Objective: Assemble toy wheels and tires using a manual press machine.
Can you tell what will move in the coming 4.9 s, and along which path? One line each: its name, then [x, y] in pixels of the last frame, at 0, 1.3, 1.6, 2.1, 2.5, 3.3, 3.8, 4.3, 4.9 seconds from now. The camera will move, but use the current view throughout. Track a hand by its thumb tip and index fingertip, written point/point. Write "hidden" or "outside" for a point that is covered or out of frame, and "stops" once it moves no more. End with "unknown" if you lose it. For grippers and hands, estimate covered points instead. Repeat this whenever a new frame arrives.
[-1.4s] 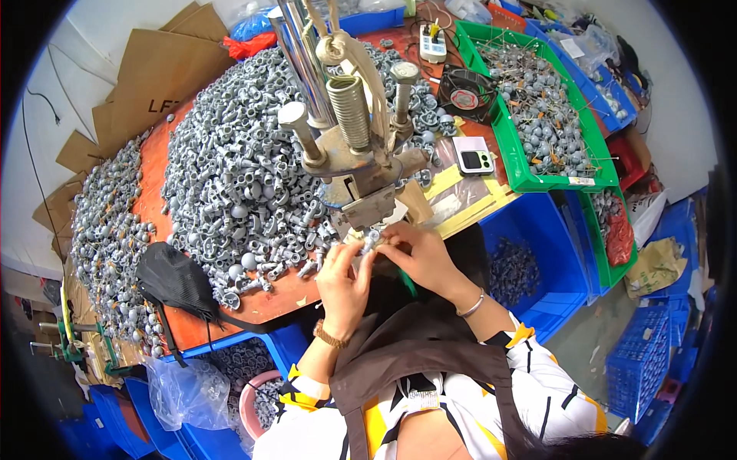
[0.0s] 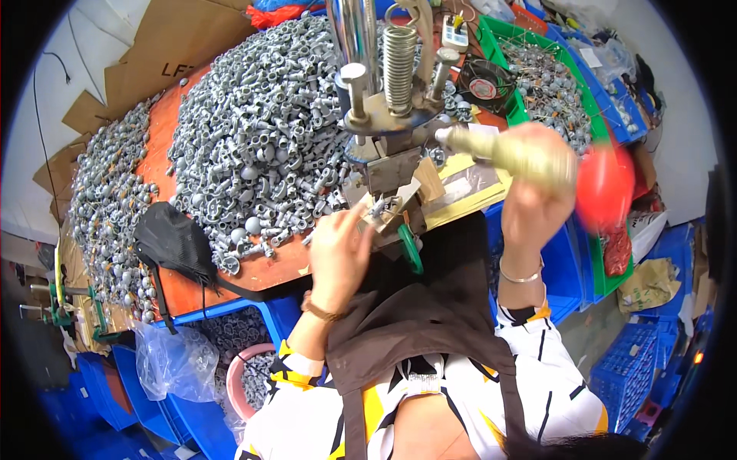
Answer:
press lever with red knob: [524, 155] [415, 60] [415, 60] [415, 60] [415, 60] hidden hidden hidden hidden
gray plastic housing: hidden [369, 210] [387, 201] stops
wire with gray ball: hidden [551, 97] [599, 89] [602, 101] [620, 121] [386, 251] [401, 253] [427, 269] [391, 222]
gray plastic socket: hidden hidden hidden hidden [298, 232] [367, 226] [393, 244] [427, 260] [378, 220]
left hand: [369, 228]/[361, 208] [361, 225]/[350, 209] [380, 214]/[369, 203] [329, 237]/[321, 226] [310, 230]/[303, 212] [359, 228]/[360, 203] [385, 252]/[391, 226] [396, 283]/[407, 280] [380, 233]/[373, 220]
right hand: [513, 154]/[521, 152] [561, 87]/[556, 82] [619, 83]/[616, 74] [619, 91]/[611, 80] [647, 131]/[640, 108] [388, 252]/[399, 265] [404, 258]/[403, 258] [433, 244]/[430, 245] [391, 222]/[395, 216]

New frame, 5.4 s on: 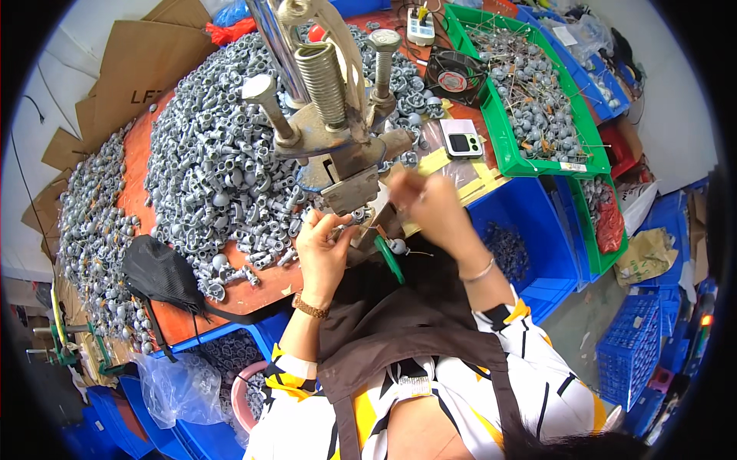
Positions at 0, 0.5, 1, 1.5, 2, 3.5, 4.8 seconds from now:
press lever with red knob: hidden [488, 211] [354, 64] [354, 64] [354, 64] [354, 64] hidden
gray plastic housing: [362, 215] [362, 215] [366, 217] [516, 226] hidden hidden hidden
wire with gray ball: [388, 238] [383, 239] [379, 222] [527, 244] hidden hidden hidden
gray plastic socket: [351, 221] [344, 226] [357, 222] [514, 234] hidden hidden hidden
wire with gray ball: hidden hidden hidden hidden hidden [534, 107] [584, 104]
left hand: [355, 228]/[349, 216] [352, 230]/[343, 222] [289, 169]/[278, 159] [277, 167]/[272, 155] [359, 282]/[349, 244] [280, 250]/[256, 223] [257, 244]/[241, 227]
right hand: [398, 190]/[397, 189] [422, 219]/[421, 186] [379, 227]/[392, 206] [543, 233]/[547, 228] [380, 288]/[371, 277] [541, 112]/[541, 113] [618, 103]/[613, 86]

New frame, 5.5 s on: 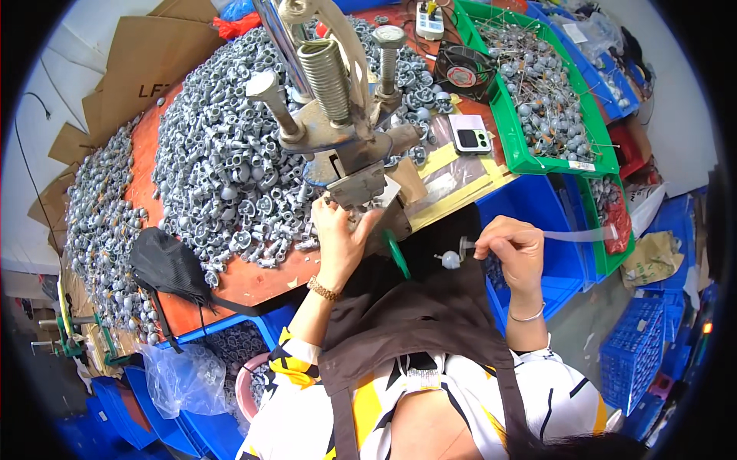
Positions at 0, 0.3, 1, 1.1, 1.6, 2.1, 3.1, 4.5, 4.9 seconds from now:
gray plastic housing: [357, 214] [369, 209] [367, 210] [367, 210] [367, 210] [367, 210] [367, 210] [370, 212] [475, 224]
wire with gray ball: [489, 244] [480, 229] [413, 259] [398, 252] [385, 246] [399, 264] [374, 222] [361, 221] [460, 242]
gray plastic socket: hidden hidden [286, 200] [318, 208] [340, 227] [390, 257] [358, 216] [365, 217] [464, 237]
left hand: [373, 216]/[359, 201] [371, 225]/[356, 209] [286, 207]/[279, 192] [306, 215]/[305, 200] [333, 234]/[324, 208] [384, 267]/[391, 252] [359, 223]/[349, 215] [228, 270]/[207, 262] [225, 271]/[213, 261]
right hand: [492, 244]/[485, 240] [467, 242]/[457, 238] [428, 262]/[429, 260] [410, 258]/[417, 259] [393, 252]/[409, 259] [399, 238]/[393, 243] [376, 223]/[383, 218] [385, 231]/[390, 219] [489, 239]/[492, 236]

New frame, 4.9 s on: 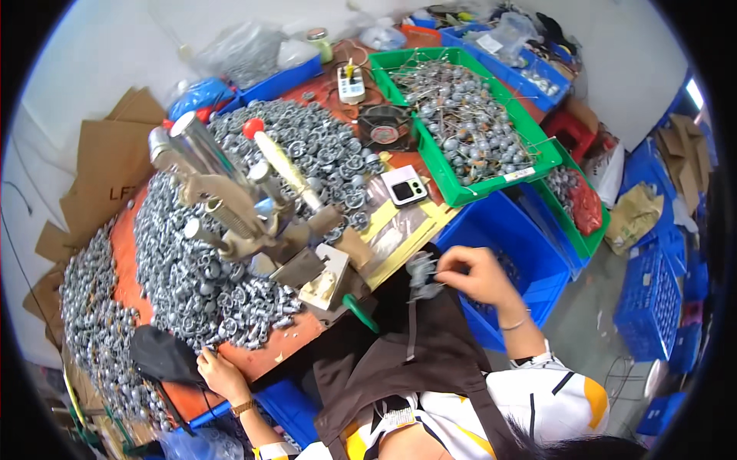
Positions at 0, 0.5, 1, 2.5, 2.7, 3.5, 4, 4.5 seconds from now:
gray plastic housing: hidden [219, 335] [276, 320] [325, 281] stops
wire with gray ball: hidden hidden [483, 134] [408, 332] [344, 346] [325, 332] stops
gray plastic socket: hidden hidden hidden [288, 317] [263, 327] [291, 325] [306, 329] [330, 334]
left hand: [219, 355]/[206, 348] [227, 333]/[211, 326] [277, 319]/[269, 308] [293, 323]/[288, 311] [292, 328]/[289, 315] [269, 317]/[278, 296] [293, 318]/[297, 296] [280, 351]/[274, 325]
right hand: [443, 277]/[446, 273] [479, 135]/[482, 136] [490, 108]/[486, 115] [424, 343]/[421, 351] [362, 349]/[366, 362] [334, 329]/[343, 343] [323, 332]/[332, 347] [330, 325]/[330, 330]

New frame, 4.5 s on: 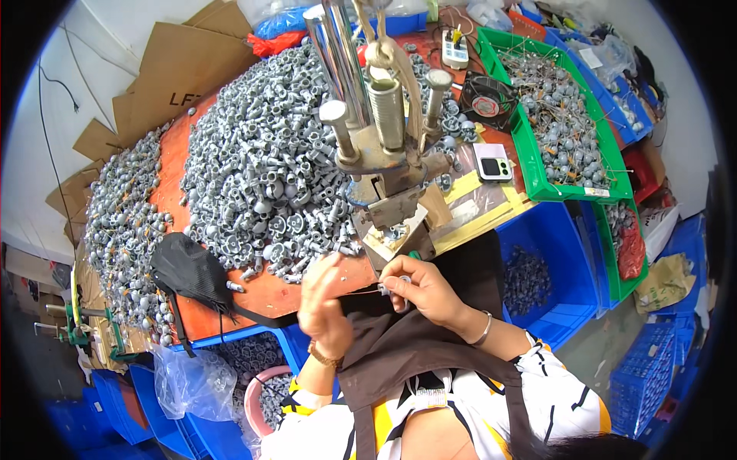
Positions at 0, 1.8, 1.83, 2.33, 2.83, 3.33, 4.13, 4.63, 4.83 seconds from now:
press lever with red knob: hidden [395, 37] [403, 33] [392, 101] [392, 101] [392, 101] [392, 101] hidden hidden
gray plastic housing: [396, 232] [396, 232] [396, 232] [396, 232] [465, 249] hidden hidden hidden hidden
wire with gray ball: [378, 290] [403, 241] [399, 242] [402, 242] [440, 267] hidden hidden hidden hidden
gray plastic socket: [387, 287] [386, 237] [382, 238] [387, 237] [445, 264] hidden hidden hidden hidden
gray plastic housing: hidden hidden hidden hidden [277, 261] [371, 241] [381, 236] [395, 233] [395, 233]
wire with gray ball: hidden hidden hidden hidden hidden [563, 159] [599, 100] [446, 328] [390, 313]
left hand: [332, 294]/[333, 264] [391, 244]/[386, 234] [387, 245]/[383, 235] [366, 261]/[355, 239] [278, 262]/[273, 251] [370, 252]/[363, 234] [393, 236]/[376, 230] [337, 227]/[323, 217] [337, 221]/[331, 209]
right hand: [389, 279]/[386, 283] [420, 67]/[403, 52] [424, 63]/[409, 42] [484, 176]/[492, 166] [481, 260]/[486, 258] [563, 157]/[564, 163] [621, 89]/[616, 90] [465, 326]/[473, 329] [409, 314]/[412, 323]

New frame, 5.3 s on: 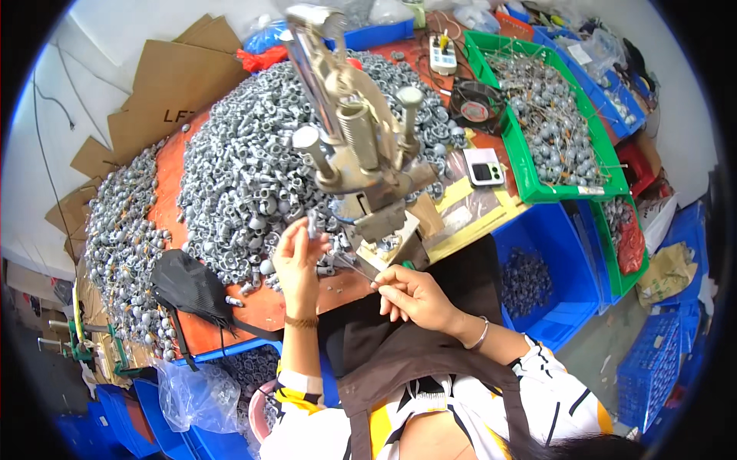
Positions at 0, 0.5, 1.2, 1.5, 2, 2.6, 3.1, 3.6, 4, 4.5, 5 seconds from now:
press lever with red knob: hidden hidden hidden hidden hidden hidden hidden [435, 81] [502, 249] [480, 266] [392, 92]
wire with gray ball: [368, 278] [368, 276] [367, 283] [370, 277] [369, 282] [391, 250] [396, 255] [394, 256] [397, 254] [399, 256] [395, 264]
gray plastic socket: [314, 224] [326, 243] [341, 272] [356, 272] [379, 281] [380, 246] [375, 246] [375, 245] [379, 243] [380, 246] [385, 249]
left hand: [307, 230]/[309, 221] [310, 250]/[317, 234] [324, 260]/[339, 265] [343, 276]/[349, 260] [294, 274]/[281, 258] [384, 252]/[376, 239] [383, 251]/[379, 238] [379, 255]/[375, 243] [382, 250]/[378, 240] [384, 257]/[377, 240] [305, 268]/[295, 256]
right hand: [383, 292]/[383, 299] [377, 281]/[391, 289] [377, 286]/[389, 291] [375, 284]/[374, 290] [387, 277]/[383, 274] [394, 255]/[395, 233] [442, 182]/[436, 177] [436, 89]/[420, 64] [486, 243]/[484, 251] [466, 295]/[477, 285] [396, 266]/[407, 260]

